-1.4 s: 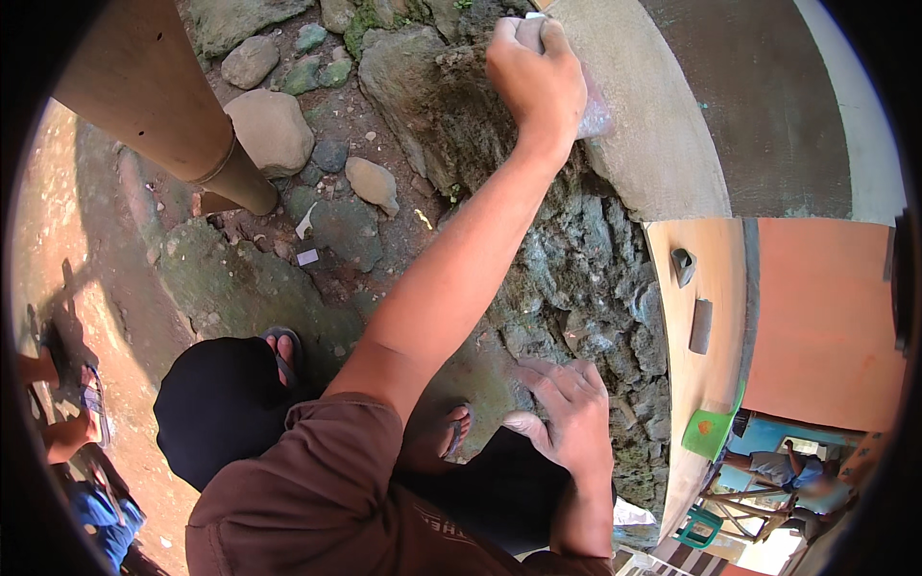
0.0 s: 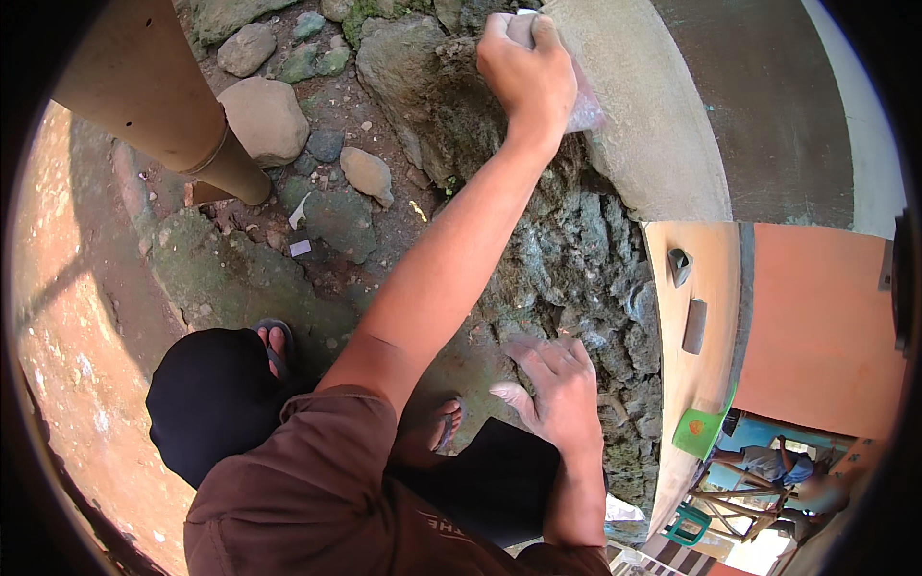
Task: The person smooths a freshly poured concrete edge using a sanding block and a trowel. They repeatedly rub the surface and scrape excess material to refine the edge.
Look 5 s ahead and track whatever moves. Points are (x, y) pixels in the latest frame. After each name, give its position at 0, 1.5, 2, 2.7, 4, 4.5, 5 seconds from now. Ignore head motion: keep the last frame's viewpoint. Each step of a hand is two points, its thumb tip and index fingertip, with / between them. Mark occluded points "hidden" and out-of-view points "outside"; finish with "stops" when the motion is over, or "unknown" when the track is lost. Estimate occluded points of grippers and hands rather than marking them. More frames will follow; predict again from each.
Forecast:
folded sandpaper sheet: (579, 98) (600, 134) (567, 61) (547, 206) (592, 57) (591, 48) (559, 41)
left hand: (542, 19)/(538, 33) (584, 58)/(571, 66) outside/(525, 7) (522, 135)/(516, 142) (209, 180)/(208, 186) (191, 182)/(234, 121) (176, 174)/(222, 115)
right hand: (488, 390)/(513, 352) (492, 397)/(518, 355) (484, 403)/(509, 359) (520, 356)/(547, 320) (596, 25)/(579, 3) (620, 23)/(601, 17) (582, 28)/(561, 22)

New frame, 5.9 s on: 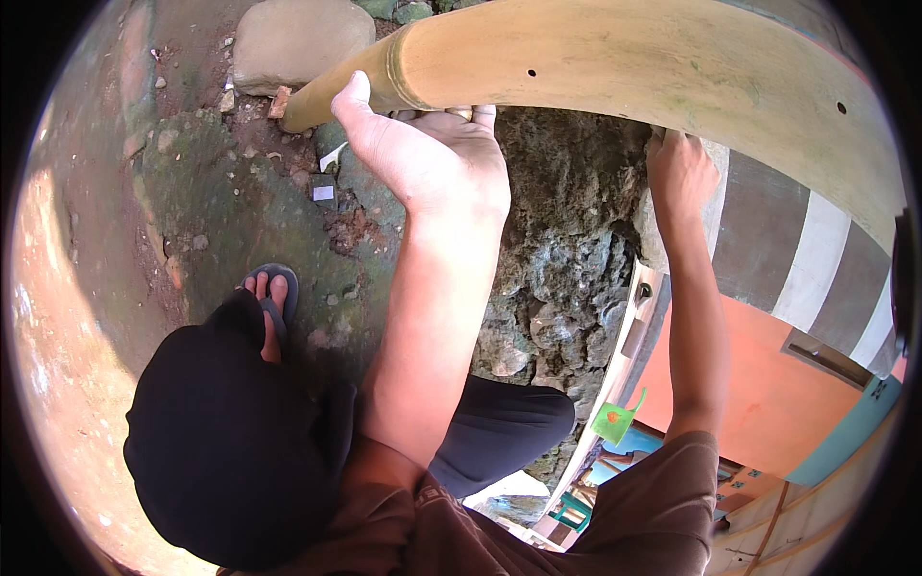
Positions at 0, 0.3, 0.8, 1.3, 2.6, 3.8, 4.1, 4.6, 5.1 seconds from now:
folded sandpaper sheet: (657, 135) (660, 140) (666, 147) (663, 150) hidden (660, 110) (670, 107) (654, 107) (671, 107)
left hand: (340, 75)/(390, 44) (349, 72)/(403, 39) (345, 78)/(400, 42) (352, 77)/(405, 38) (346, 81)/(391, 34) (363, 54)/(417, 17) (353, 72)/(407, 21) (352, 25)/(408, 12) (342, 79)/(401, 26)
right hand: (657, 136)/(666, 135) (661, 130)/(674, 140) (668, 142)/(672, 139) (668, 137)/(679, 128) (650, 103)/(653, 81) (663, 119)/(661, 102) (672, 114)/(668, 97) (664, 116)/(656, 103) (669, 115)/(674, 105)

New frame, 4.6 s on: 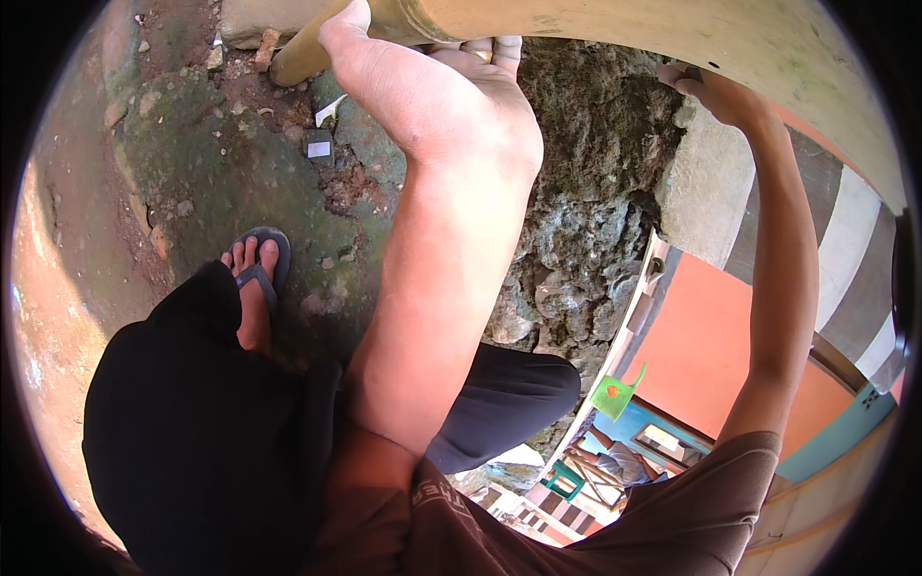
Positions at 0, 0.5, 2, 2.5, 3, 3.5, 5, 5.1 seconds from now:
folded sandpaper sheet: (683, 72) (701, 75) (690, 68) (726, 89) (736, 80) hidden (688, 72) (686, 76)
left hand: outside (328, 2)/outside outside (347, 5)/outside (348, 1)/outside (352, 4)/outside (348, 1)/outside (356, 0)/outside
right hand: (694, 83)/(686, 68) (700, 83)/(705, 73) (697, 76)/(703, 66) (724, 87)/(728, 68) (726, 88)/(732, 70) (742, 91)/(752, 81) (696, 79)/(706, 72) (692, 82)/(702, 76)

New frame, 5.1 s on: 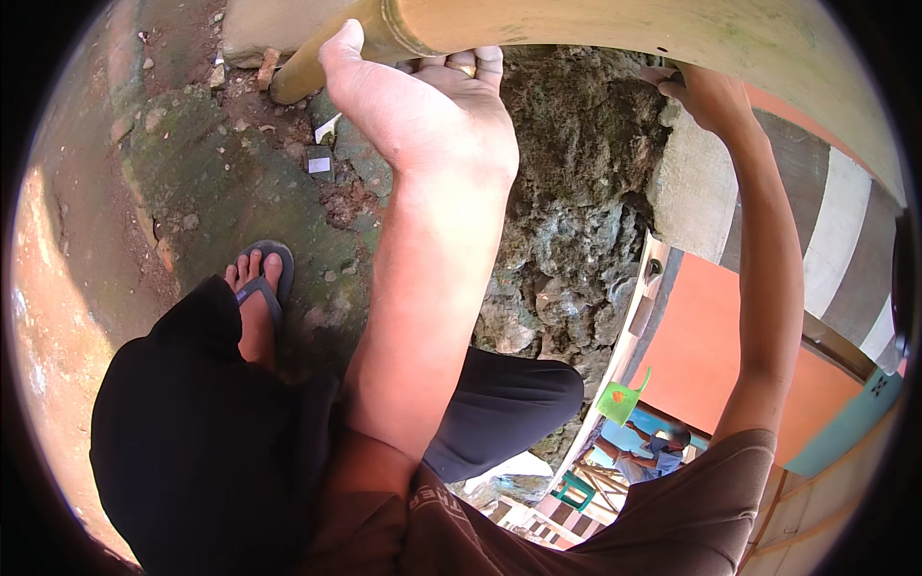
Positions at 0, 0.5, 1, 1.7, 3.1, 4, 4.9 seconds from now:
folded sandpaper sheet: (663, 73) (678, 92) (625, 301) (633, 328) (706, 65) (711, 68) (714, 58)
left hand: (344, 26)/(397, 8) (337, 33)/(404, 11) (613, 238)/(614, 221) (605, 331)/(631, 303) (713, 88)/(709, 64) (731, 93)/(731, 69) (704, 78)/(707, 61)
right hand: (669, 80)/(679, 72) (672, 90)/(690, 98) (649, 285)/(642, 271) (630, 333)/(630, 326) (600, 404)/(605, 393) (594, 399)/(597, 391) (591, 389)/(605, 379)

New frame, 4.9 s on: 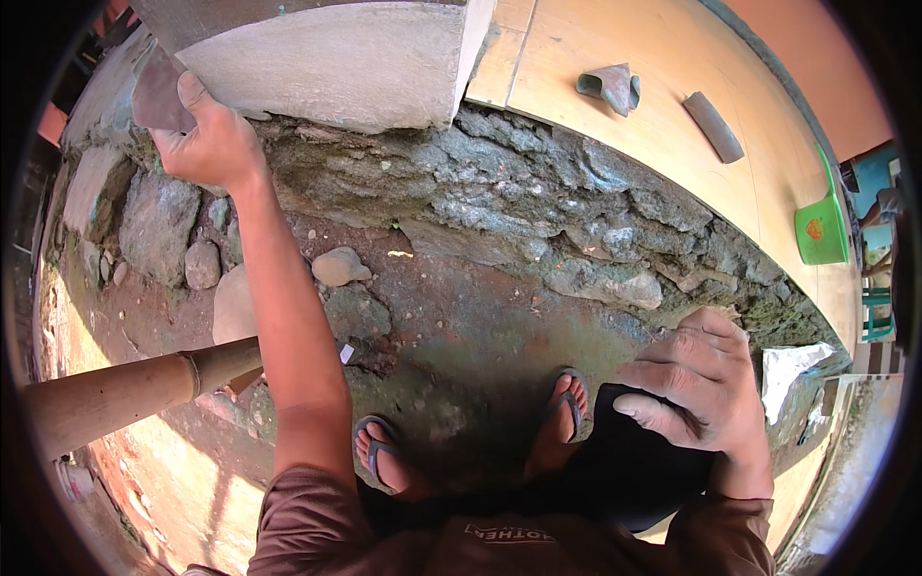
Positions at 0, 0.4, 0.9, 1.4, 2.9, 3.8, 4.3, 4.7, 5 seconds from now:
folded sandpaper sheet: (161, 95) (196, 122) (185, 128) (190, 117) (194, 117) (182, 103) (175, 95) (189, 87) (184, 101)
left hand: (194, 80)/(182, 77) (214, 104)/(201, 102) (203, 97)/(192, 96) (195, 82)/(187, 87) (197, 90)/(184, 95) (175, 47)/(164, 61) (176, 58)/(167, 67) (199, 61)/(190, 69) (202, 81)/(202, 88)
right hand: (618, 409)/(631, 380) (602, 433)/(625, 395) (609, 421)/(637, 377) (619, 430)/(648, 381) (615, 446)/(645, 400) (618, 436)/(645, 396) (608, 420)/(633, 376) (598, 423)/(620, 378) (604, 436)/(630, 394)

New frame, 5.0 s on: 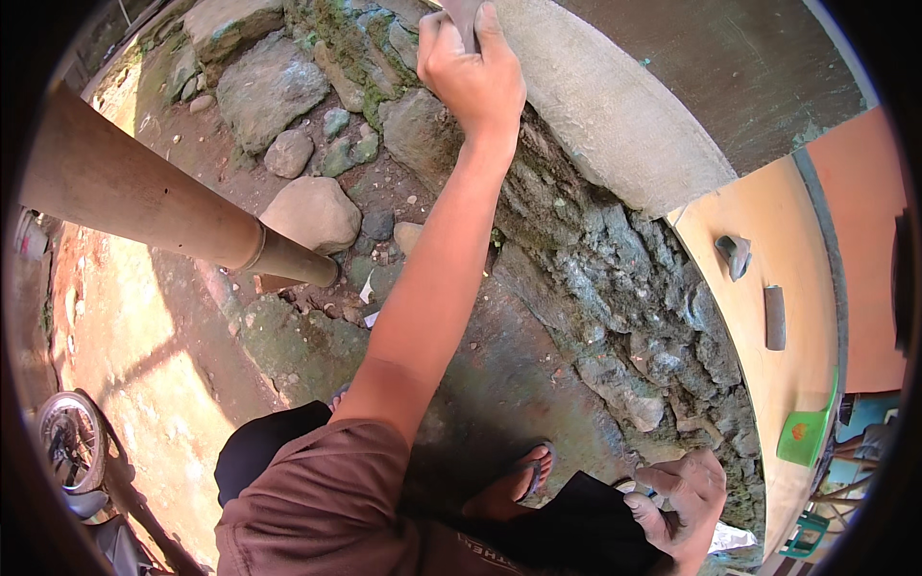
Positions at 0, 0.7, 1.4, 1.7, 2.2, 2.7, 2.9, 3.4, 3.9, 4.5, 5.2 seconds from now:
folded sandpaper sheet: (462, 16) (479, 33) (466, 33) (472, 28) (470, 64) (478, 50) (493, 58) (504, 55) (475, 32) (479, 49) (484, 4)
left hand: (495, 18)/(484, 22) (504, 41)/(498, 56) (489, 37)/(489, 58) (489, 31)/(488, 43) (483, 70)/(459, 74) (503, 77)/(489, 94) (511, 73)/(492, 77) (558, 78)/(516, 36) (532, 42)/(496, 15) (536, 67)/(496, 34) (549, 17)/outside
right hand: (621, 497)/(650, 474) (628, 489)/(658, 469) (625, 489)/(655, 467) (626, 491)/(654, 466) (617, 499)/(646, 472) (620, 500)/(647, 474) (622, 500)/(649, 471) (626, 490)/(653, 465) (622, 468)/(640, 445) (628, 446)/(645, 425) (626, 438)/(643, 418)

